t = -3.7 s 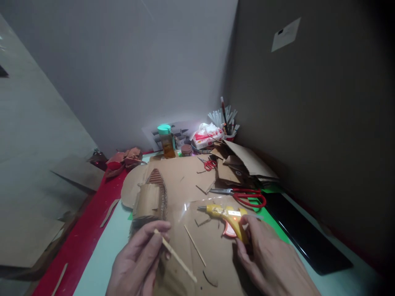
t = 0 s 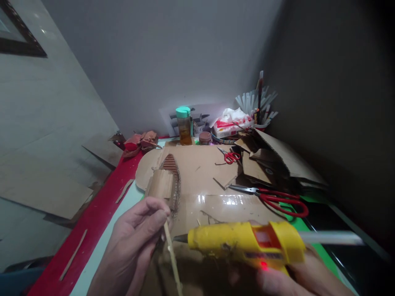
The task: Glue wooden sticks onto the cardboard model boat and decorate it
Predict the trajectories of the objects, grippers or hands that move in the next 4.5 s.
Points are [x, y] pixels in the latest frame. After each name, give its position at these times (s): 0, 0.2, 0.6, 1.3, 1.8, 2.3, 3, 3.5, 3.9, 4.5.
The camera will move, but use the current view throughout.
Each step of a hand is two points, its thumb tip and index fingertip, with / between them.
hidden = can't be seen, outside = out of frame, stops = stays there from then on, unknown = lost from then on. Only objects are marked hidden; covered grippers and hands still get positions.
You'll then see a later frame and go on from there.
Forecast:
yellow hot glue gun: hidden hidden [269, 208] [253, 215] stops
thick wooden stick: [173, 257] [173, 256] [164, 257] [166, 263] [164, 266] [178, 274] [189, 274] [192, 273] [194, 274] [190, 270]
thin wooden stick: [208, 243] [208, 243] [208, 243] [208, 243] [203, 237] [190, 238] [177, 258] [178, 258] [178, 257] [184, 253]
left hand: [167, 209]/[163, 218] [168, 205]/[162, 213] [157, 211]/[151, 210] [158, 215]/[152, 214] [156, 211]/[152, 218] [174, 217]/[167, 223] [185, 217]/[179, 223] [185, 223]/[177, 228] [190, 221]/[179, 226] [185, 217]/[177, 222]

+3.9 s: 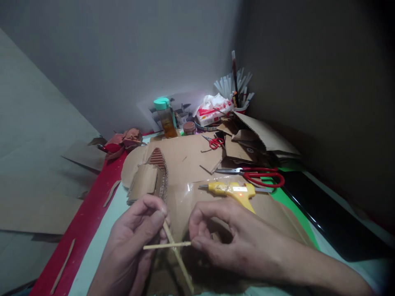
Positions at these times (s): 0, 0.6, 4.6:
yellow hot glue gun: [236, 191] [236, 191] [243, 186]
thick wooden stick: [178, 256] [174, 253] [138, 230]
thin wooden stick: [168, 245] [173, 240] [151, 218]
left hand: [171, 207]/[162, 215] [166, 205]/[161, 212] [130, 213]/[125, 193]
right hand: [200, 244]/[196, 249] [191, 246]/[191, 240] [253, 208]/[262, 202]

